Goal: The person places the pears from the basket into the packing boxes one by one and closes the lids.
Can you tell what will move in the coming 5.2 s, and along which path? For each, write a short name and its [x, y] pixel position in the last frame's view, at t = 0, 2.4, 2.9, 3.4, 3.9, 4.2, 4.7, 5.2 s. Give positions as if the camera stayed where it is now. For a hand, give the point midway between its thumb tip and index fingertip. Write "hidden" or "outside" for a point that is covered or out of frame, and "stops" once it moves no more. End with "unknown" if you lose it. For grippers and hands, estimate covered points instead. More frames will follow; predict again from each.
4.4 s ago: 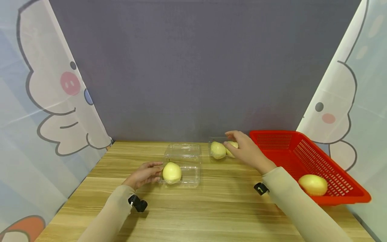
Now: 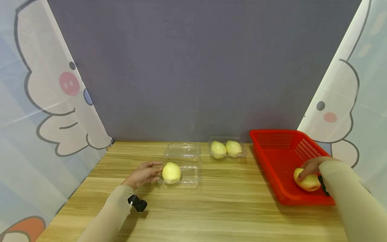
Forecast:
yellow pear: [307, 179] hidden [290, 162] [278, 161] [255, 158] [244, 156] [231, 157] [216, 159]

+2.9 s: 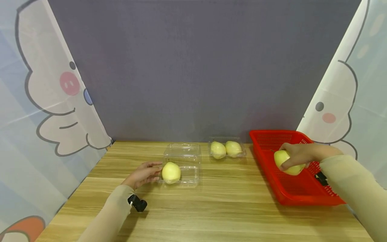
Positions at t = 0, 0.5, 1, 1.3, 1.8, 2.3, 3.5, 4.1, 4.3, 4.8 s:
yellow pear: [289, 162] [277, 161] [255, 159] [244, 156] [231, 157] [216, 159] [191, 161] [189, 164] [188, 165] [187, 167]
right hand: [286, 165] [274, 163] [252, 162] [242, 161] [229, 162] [213, 163] [188, 161] [185, 163] [184, 164] [182, 168]

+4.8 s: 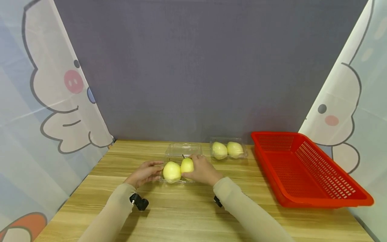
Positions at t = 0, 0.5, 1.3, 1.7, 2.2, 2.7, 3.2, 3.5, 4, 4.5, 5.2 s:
left hand: [160, 167] [160, 167] [160, 167] [160, 167] [160, 167] [160, 167] [160, 167] [160, 167] [160, 166] [156, 159] [161, 155]
right hand: [184, 168] [185, 169] [185, 168] [192, 162] [200, 162] [200, 167] stops

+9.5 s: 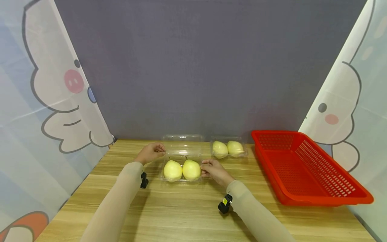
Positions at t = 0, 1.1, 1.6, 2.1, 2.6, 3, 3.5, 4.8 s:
right hand: [200, 167] [201, 167] [200, 167] [201, 167] [201, 167] [202, 168] [204, 174] [199, 185]

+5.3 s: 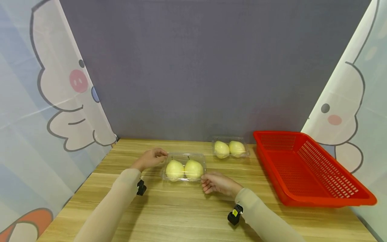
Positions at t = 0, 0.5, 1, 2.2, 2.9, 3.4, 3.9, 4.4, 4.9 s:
left hand: [165, 158] [162, 163] [159, 171] [161, 178] stops

